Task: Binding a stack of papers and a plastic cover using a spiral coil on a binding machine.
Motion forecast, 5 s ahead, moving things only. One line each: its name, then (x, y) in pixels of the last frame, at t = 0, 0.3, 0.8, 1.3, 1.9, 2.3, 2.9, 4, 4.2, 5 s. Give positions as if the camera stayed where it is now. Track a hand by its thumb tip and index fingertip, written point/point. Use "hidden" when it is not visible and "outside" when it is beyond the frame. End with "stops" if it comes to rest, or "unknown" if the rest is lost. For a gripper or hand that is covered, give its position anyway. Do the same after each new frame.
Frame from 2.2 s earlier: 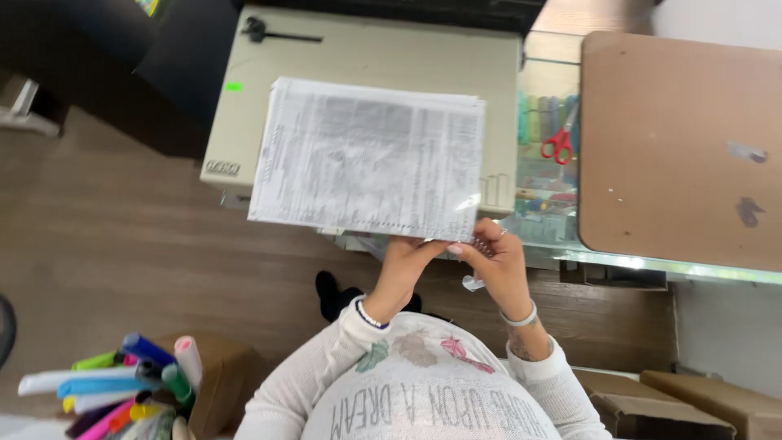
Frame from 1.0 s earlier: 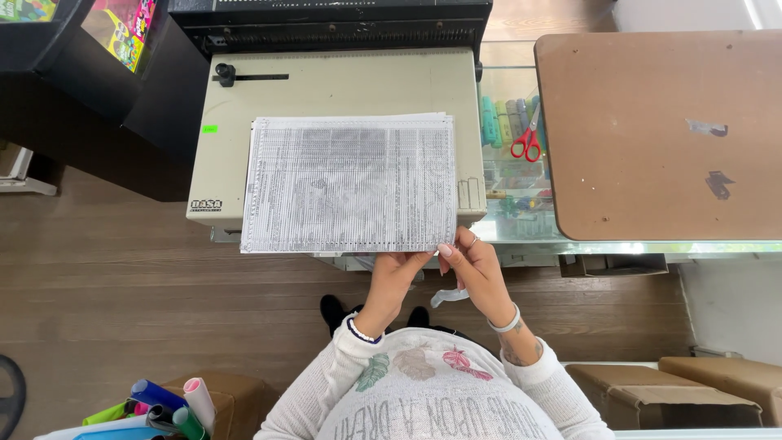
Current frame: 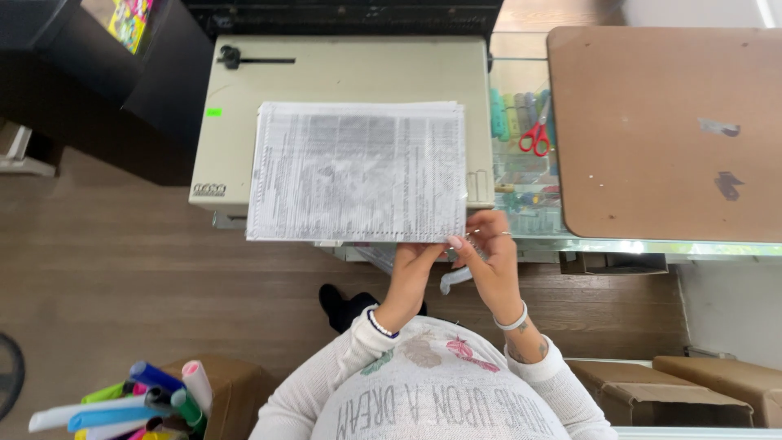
stack of punched papers with plastic covers: (358, 171) (361, 170) (361, 161) (364, 153) (372, 154) (368, 152) (369, 156) (369, 152) stops
clear plastic spiral coil: (469, 266) (485, 256) (496, 248) (505, 241) (508, 237) (510, 239) (516, 237) (518, 232) stops
left hand: (446, 237)/(447, 222) (454, 232)/(455, 232) (448, 214)/(464, 220) (462, 197)/(484, 204) (480, 197)/(491, 204) (478, 195)/(490, 202) (482, 194)/(490, 197) (479, 183)/(493, 190) (480, 183)/(491, 189) (475, 181)/(486, 196)
right hand: (454, 237)/(468, 225) (458, 244)/(477, 226) (469, 222)/(468, 205) (494, 199)/(484, 190) (503, 193)/(498, 183) (499, 192)/(493, 183) (488, 198)/(493, 184) (498, 183)/(496, 179) (496, 184)/(493, 177) (495, 183)/(488, 170)

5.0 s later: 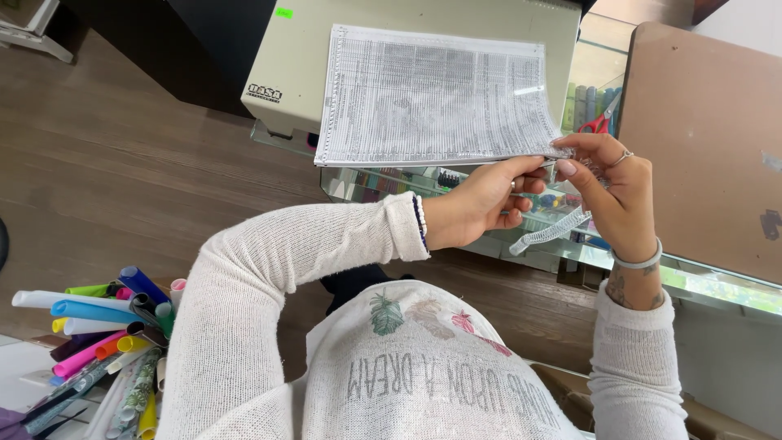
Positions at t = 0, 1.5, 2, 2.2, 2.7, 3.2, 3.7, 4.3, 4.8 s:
clear plastic spiral coil: (574, 218) (553, 226) (548, 231) (547, 232) (549, 223) (552, 222) (548, 222) (552, 226) (553, 231)
left hand: (541, 157)/(546, 176) (530, 178)/(524, 193) (528, 186)/(520, 195) (528, 195)/(524, 203) (535, 184)/(533, 134) (532, 178)/(519, 148) (524, 174)/(521, 150) (521, 184)/(554, 177) (510, 177)/(509, 170)
right hand: (564, 163)/(559, 148) (553, 179)/(541, 164) (547, 187)/(535, 172) (548, 188)/(534, 174) (553, 178)/(539, 163) (557, 178)/(540, 165) (554, 179)/(540, 166) (569, 181)/(552, 166) (563, 184)/(547, 166)

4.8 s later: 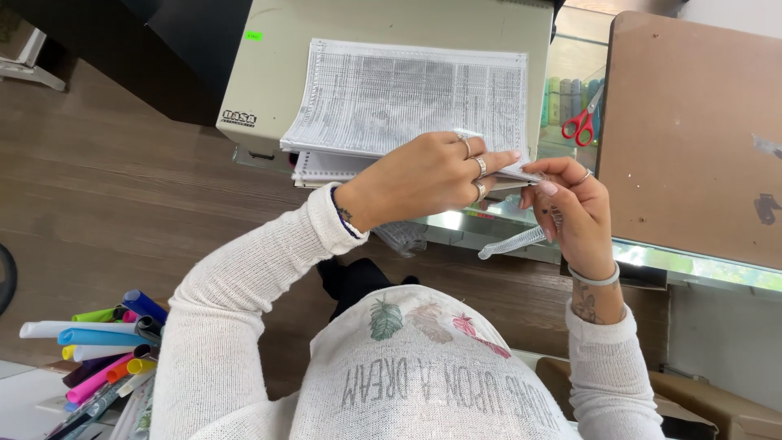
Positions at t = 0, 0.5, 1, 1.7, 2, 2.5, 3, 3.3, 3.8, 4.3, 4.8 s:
stack of punched papers with plastic covers: (413, 106) (413, 111) (413, 109) (412, 110) (415, 111) (416, 117) (416, 126) (413, 128) (409, 127) (411, 121) (409, 119)
clear plastic spiral coil: (538, 233) (539, 234) (536, 234) (533, 239) (538, 238) (534, 240) (535, 222) (529, 228) (526, 227) (525, 230) (504, 252)
left hand: (488, 184)/(486, 177) (496, 186)/(487, 184) (492, 181)/(488, 183) (490, 170)/(480, 185) (477, 170)/(474, 188) (496, 185)/(514, 185) (484, 196)/(497, 191) (499, 206)/(507, 198) (482, 204)/(494, 200) (472, 203)/(491, 198) (493, 192)/(488, 191)
right hand: (544, 186)/(528, 168) (544, 188)/(527, 171) (539, 193)/(533, 183) (537, 190)/(541, 175) (543, 192)/(544, 177) (538, 193)/(540, 175) (522, 206)/(524, 189) (518, 210)/(517, 197) (511, 213)/(511, 199) (511, 209)/(510, 197) (508, 210)/(509, 192)

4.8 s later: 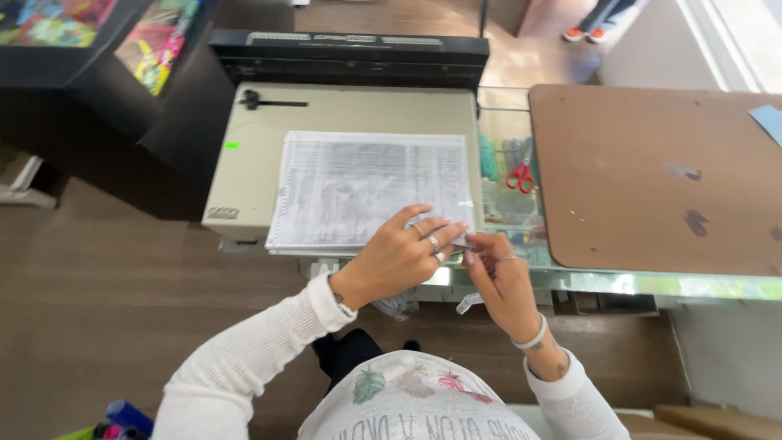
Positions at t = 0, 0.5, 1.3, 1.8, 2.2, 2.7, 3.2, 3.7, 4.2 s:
clear plastic spiral coil: (477, 296) (487, 270) (480, 266) (488, 268) (502, 280) (503, 262) stops
left hand: (453, 243)/(449, 243) (457, 243)/(453, 247) (453, 246)/(452, 252) (456, 244)/(449, 251) (456, 233)/(447, 239) (452, 227)/(441, 240) stops
right hand: (473, 257)/(470, 241) (469, 261)/(469, 249) (467, 258)/(465, 243) (470, 259)/(469, 244) (477, 244)/(473, 231) (479, 240)/(478, 229) (483, 238)/(482, 227) (484, 239)/(483, 228) (476, 240)/(478, 235)

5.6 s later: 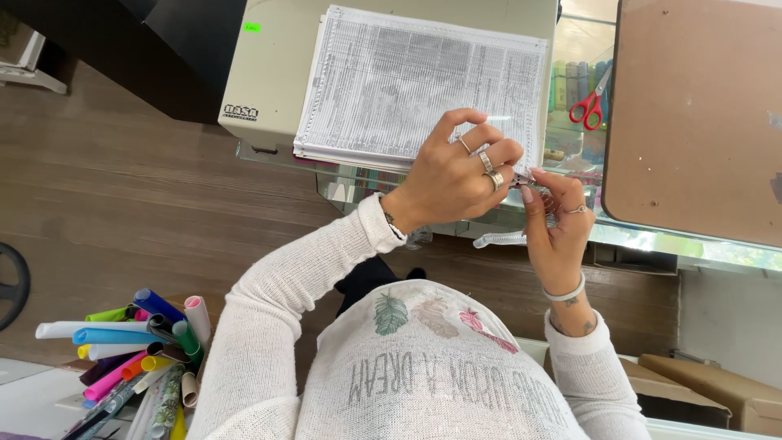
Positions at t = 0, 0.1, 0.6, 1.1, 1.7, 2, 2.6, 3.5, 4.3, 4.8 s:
clear plastic spiral coil: (549, 218) (551, 215) (556, 212) (550, 205) (550, 208) (555, 204) (563, 202) (537, 218) (535, 211) (558, 217)
left hand: (515, 160)/(497, 175) (514, 159)/(497, 173) (521, 163)/(504, 174) (520, 168)/(507, 175) (515, 179)/(503, 185) (509, 170)/(507, 173) (521, 153)/(512, 165) (509, 177)/(506, 186) (505, 177)/(498, 185) (538, 155)/(526, 153)
right hand: (531, 187)/(537, 176) (531, 187)/(538, 175) (531, 185)/(540, 173) (510, 186)/(539, 173) (506, 186)/(537, 173) (513, 183)/(538, 172) (529, 174)/(541, 166) (518, 208)/(530, 192) (517, 199)/(527, 184) (547, 160)/(552, 148)

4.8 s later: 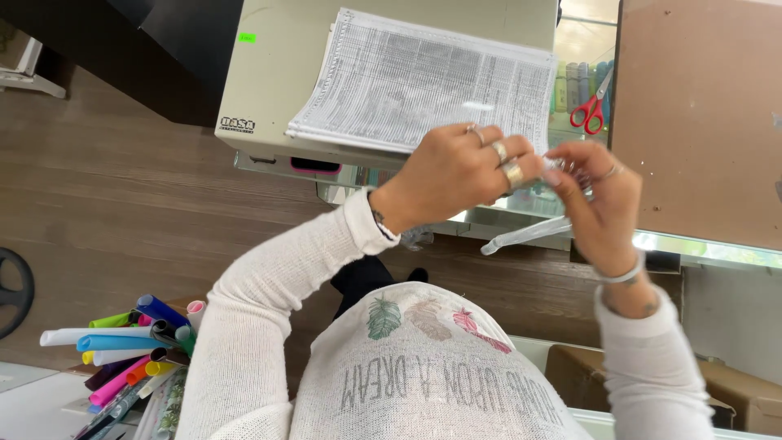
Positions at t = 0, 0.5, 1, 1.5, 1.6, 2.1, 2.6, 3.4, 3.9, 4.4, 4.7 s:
stack of punched papers with plastic covers: (430, 92) (453, 79) (415, 155) (447, 134) (447, 138) (435, 149) (446, 107) (328, 9) outside (419, 13) (447, 12)
clear plastic spiral coil: (560, 224) (648, 181) (547, 278) (447, 275) (432, 275) (369, 273) (326, 231) (203, 115) (234, 165) (246, 183) (254, 195)
left hand: (538, 163)/(526, 162) (506, 116)/(493, 90) unknown
right hand: (548, 166)/(552, 154) (610, 90)/(610, 94) (550, 200)/(525, 206) (407, 282)/(391, 286) (395, 278)/(382, 275) (407, 260)/(399, 201) (541, 149)/(573, 90) (408, 6)/outside (414, 15)/outside (517, 50)/outside (524, 56)/outside

